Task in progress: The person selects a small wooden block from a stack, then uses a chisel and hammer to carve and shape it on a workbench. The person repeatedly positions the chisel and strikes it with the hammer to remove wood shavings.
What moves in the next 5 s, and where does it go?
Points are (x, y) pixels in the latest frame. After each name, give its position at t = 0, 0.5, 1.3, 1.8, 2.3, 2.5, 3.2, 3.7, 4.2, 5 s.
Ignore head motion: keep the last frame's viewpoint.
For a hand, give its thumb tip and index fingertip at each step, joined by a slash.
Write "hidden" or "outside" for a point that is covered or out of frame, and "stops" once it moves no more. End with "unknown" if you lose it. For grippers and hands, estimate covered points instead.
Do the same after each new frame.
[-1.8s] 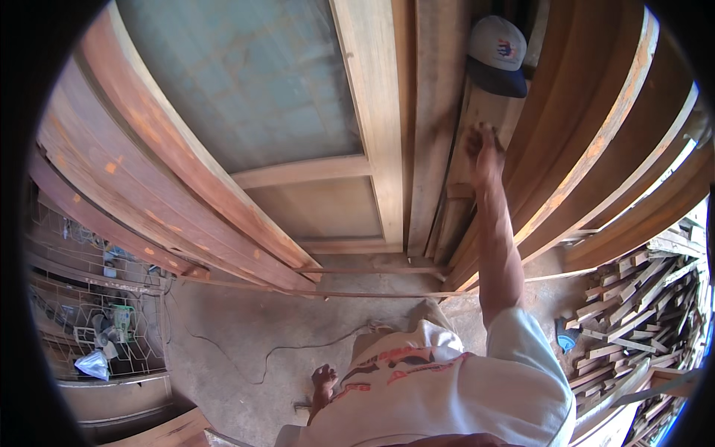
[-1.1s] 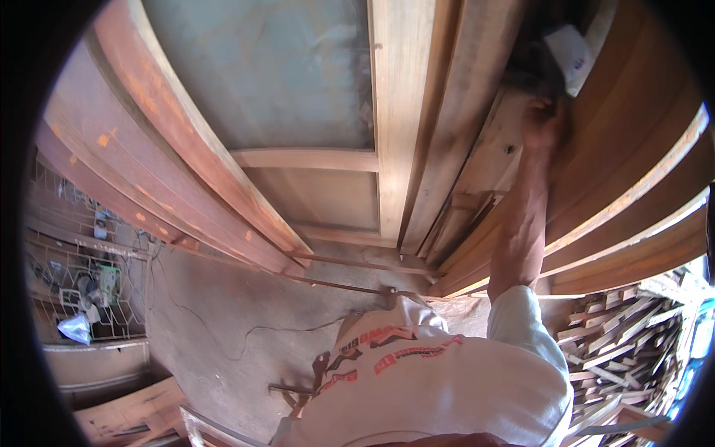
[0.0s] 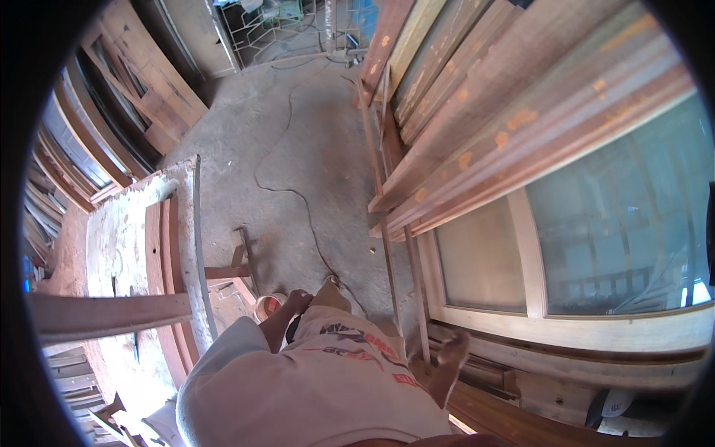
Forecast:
small dark wooden block: hidden hidden hidden (568, 39) (568, 39) (568, 39) (524, 13) (425, 63) (383, 72) (322, 118)
left hand: (313, 302)/(312, 299) (314, 255)/(311, 254) (338, 143)/(336, 146) (440, 131)/(442, 135) (510, 56)/(525, 59) (567, 29)/(569, 14) (520, 7)/(526, 1) (420, 51)/(432, 44) (376, 61)/(401, 54) (313, 88)/(333, 103)
right hand: (466, 331)/(462, 329) (404, 319)/(403, 321) (400, 210)/(396, 217) (339, 263)/(336, 271) (348, 225)/(344, 229) (346, 219)/(340, 220) (322, 220)/(315, 224) (404, 83)/(427, 103) (373, 78)/(386, 91) (297, 104)/(313, 114)

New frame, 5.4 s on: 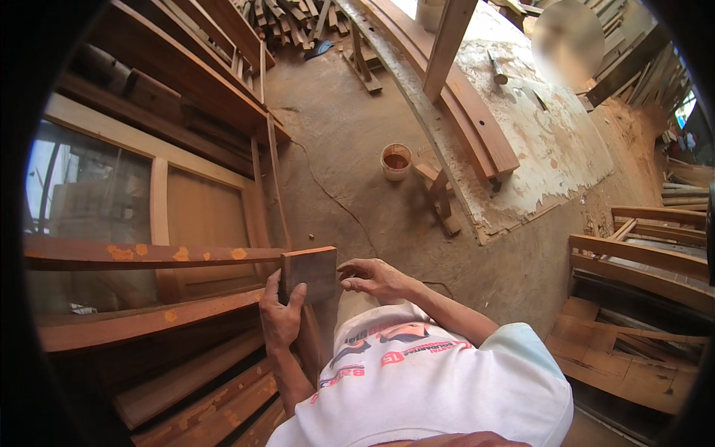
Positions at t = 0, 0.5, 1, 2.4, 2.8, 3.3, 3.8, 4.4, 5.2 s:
small dark wooden block: (309, 275) (366, 238) (495, 211) (580, 180) (588, 170) (604, 158) (609, 157) (607, 149) (607, 161)
wooden-handled chisel: (496, 69) (496, 69) (496, 69) (496, 69) (485, 70) (568, 118) (588, 132) (601, 127) (585, 132)
left hand: (305, 284)/(290, 269) (361, 241)/(355, 222) (506, 215)/(494, 195) (544, 112)/(523, 97) (486, 83)/(471, 74) (571, 129)/(562, 121) (597, 151)/(587, 139) (619, 149)/(611, 147) (624, 162)/(612, 161)
right hand: (345, 283)/(341, 272) (399, 251)/(400, 241) (537, 233)/(530, 228) (598, 180)/(595, 174) (605, 173)/(603, 169) (620, 161)/(616, 157) (624, 157)/(620, 153) (620, 143)/(613, 141) (575, 136)/(570, 130)

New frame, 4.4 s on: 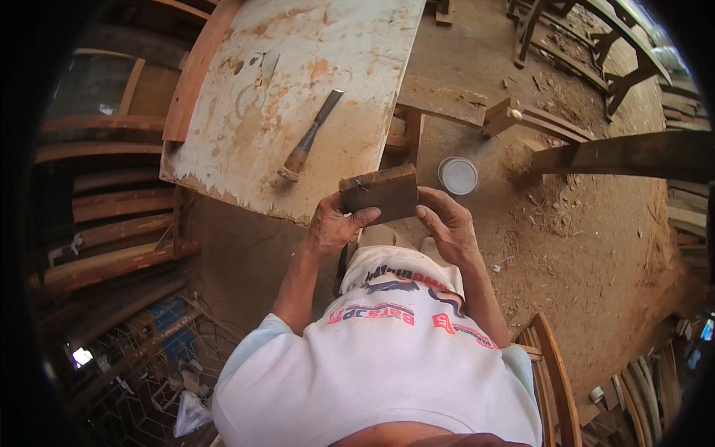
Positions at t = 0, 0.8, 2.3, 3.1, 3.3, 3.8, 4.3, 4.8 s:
small dark wooden block: (380, 194) (324, 204) (396, 99) (398, 123) (403, 142) (407, 140) (410, 121) (418, 105)
wooden-handled chisel: (309, 136) (308, 133) outside outside outside outside outside (395, 1)
left hand: (379, 213)/(377, 197) (317, 232)/(316, 211) (409, 102)/(399, 106) (410, 116)/(400, 123) (408, 152)/(404, 139) (415, 148)/(413, 135) (427, 121)/(413, 123) (441, 109)/(409, 123)
right hand: (417, 209)/(415, 194) (320, 134)/(298, 121) outside (380, 15)/(371, 15) (373, 9)/(366, 9) (386, 12)/(377, 17) (401, 13)/(389, 15) (412, 39)/(397, 42)

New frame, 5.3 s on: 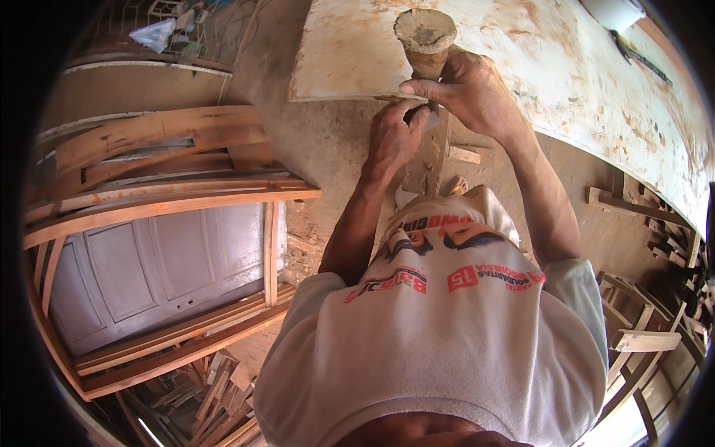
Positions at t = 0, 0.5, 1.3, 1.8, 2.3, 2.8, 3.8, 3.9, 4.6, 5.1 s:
wooden-handled chisel: (426, 53) (407, 51) (397, 55) (405, 55) (383, 79) (364, 101) (362, 99) (378, 105) (385, 81) (384, 91)
black claw hammer: (638, 57) (638, 57) (638, 57) (638, 57) (638, 57) (642, 63) (606, 60) (604, 62) (565, 111) (548, 117)
left hand: (427, 111)/(422, 103) (426, 112)/(418, 106) (426, 111)/(415, 107) (434, 114)/(415, 81) (418, 95)/(409, 82) (406, 99)/(401, 94) (412, 100)/(406, 96) (417, 105)/(411, 100) (423, 100)/(414, 96) (424, 97)/(416, 97)
right hand: (408, 87)/(426, 73) (397, 85)/(407, 63) (398, 93)/(410, 75) (401, 93)/(407, 67) (418, 117)/(414, 70) (652, 70)/(653, 57) (610, 69)/(605, 58) (596, 63)/(592, 54) (556, 95)/(548, 94) (537, 105)/(531, 101)

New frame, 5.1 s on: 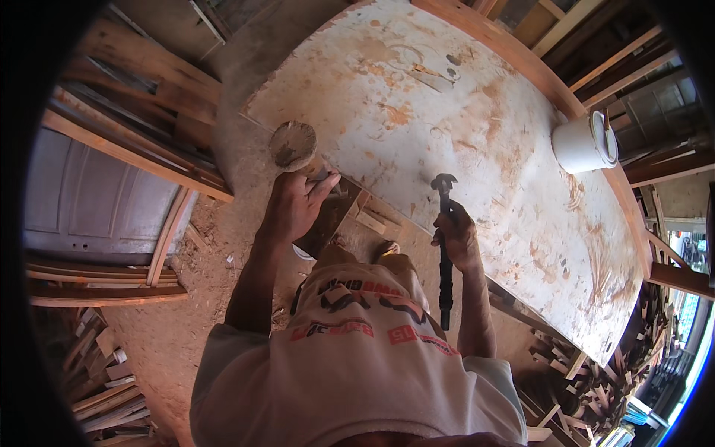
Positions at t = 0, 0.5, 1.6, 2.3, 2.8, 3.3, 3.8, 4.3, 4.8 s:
wooden-handled chisel: (305, 159) (303, 139) (285, 150) (286, 155) (291, 157) (323, 140) (343, 144) (345, 124) (345, 144)
black claw hammer: (446, 229) (449, 235) (445, 239) (446, 238) (448, 238) (417, 208) (356, 189) (439, 120) (382, 174)
left hand: (334, 179)/(330, 175) (331, 170)/(322, 164) (317, 161)/(314, 159) (322, 170)/(320, 167) (326, 172)/(322, 168) (343, 173)/(334, 163) (351, 174)/(340, 159) (351, 164)/(337, 151) (354, 172)/(342, 161)
right hand: (443, 214)/(441, 208) (457, 216)/(448, 210) (444, 227)/(439, 217) (445, 226)/(441, 224) (445, 227)/(439, 220) (421, 223)/(427, 200) (395, 217)/(395, 163) (446, 207)/(454, 123) (416, 215)/(412, 164)

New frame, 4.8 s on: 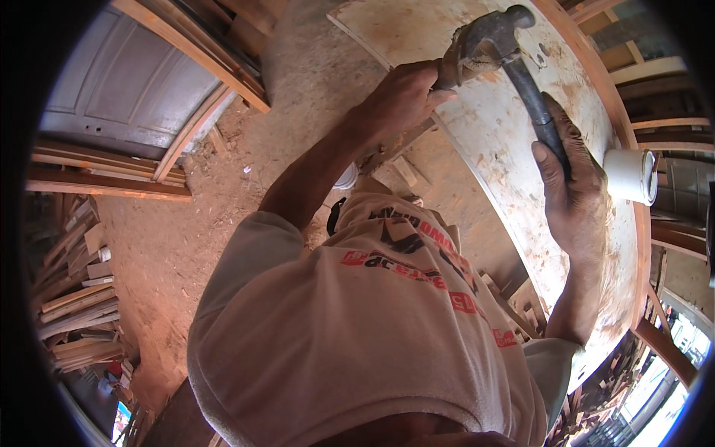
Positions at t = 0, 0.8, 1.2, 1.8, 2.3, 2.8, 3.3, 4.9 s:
small dark wooden block: hidden hidden hidden (416, 111) (418, 122) (388, 119) (371, 90) (291, 84)
wooden-handled chisel: (456, 69) (431, 81) (413, 81) (503, 140) (527, 136) (493, 128) (478, 118) (394, 31)
black claw hammer: (530, 95) (516, 102) (521, 120) (522, 126) stops
small dark wood offcut: hidden (385, 83) (344, 83) (322, 84) stops
left hand: (457, 97)/(443, 84) (429, 109)/(426, 98) (420, 108)/(414, 101) (406, 110)/(414, 89) (404, 125)/(407, 108) (380, 129)/(381, 120) (356, 90)/(369, 88) (298, 85)/(296, 90)
right hand: (537, 146)/(546, 103) (518, 140)/(528, 109) (519, 132)/(529, 117) (501, 134)/(515, 124) (573, 181)/(561, 167) (520, 157)/(513, 148) (500, 144)/(509, 148) (380, 28)/(403, 33)

